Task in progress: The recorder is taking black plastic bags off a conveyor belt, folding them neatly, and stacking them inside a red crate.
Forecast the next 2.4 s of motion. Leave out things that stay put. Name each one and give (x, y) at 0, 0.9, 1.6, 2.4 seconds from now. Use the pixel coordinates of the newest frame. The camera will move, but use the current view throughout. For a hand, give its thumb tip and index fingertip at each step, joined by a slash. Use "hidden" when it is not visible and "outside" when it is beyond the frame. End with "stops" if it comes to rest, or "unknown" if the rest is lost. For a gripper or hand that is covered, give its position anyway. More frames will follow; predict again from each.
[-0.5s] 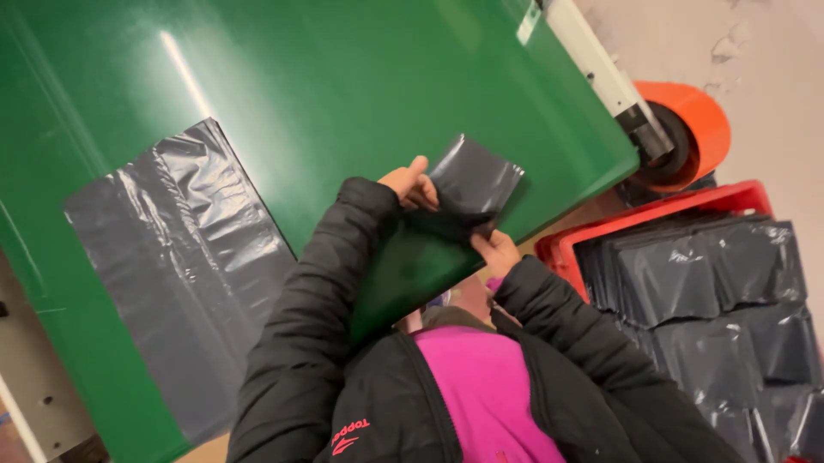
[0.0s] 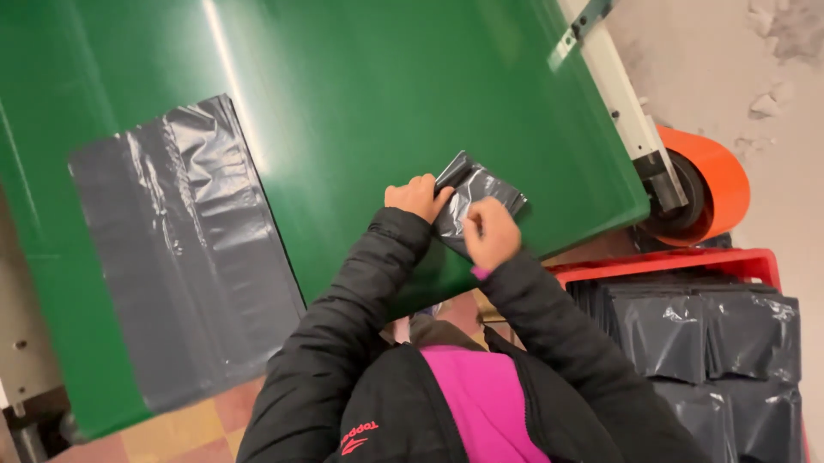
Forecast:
small folded black plastic bag: (479, 202) (419, 275) stops
large black plastic bag: (184, 251) (184, 251) (219, 286) (218, 272)
left hand: (450, 188)/(427, 190) (210, 380)/(206, 372) (103, 317)/(144, 294) (161, 273)/(134, 257)
right hand: (467, 219)/(472, 216) (369, 349)/(369, 344) (318, 257)/(305, 239) (274, 207)/(272, 186)

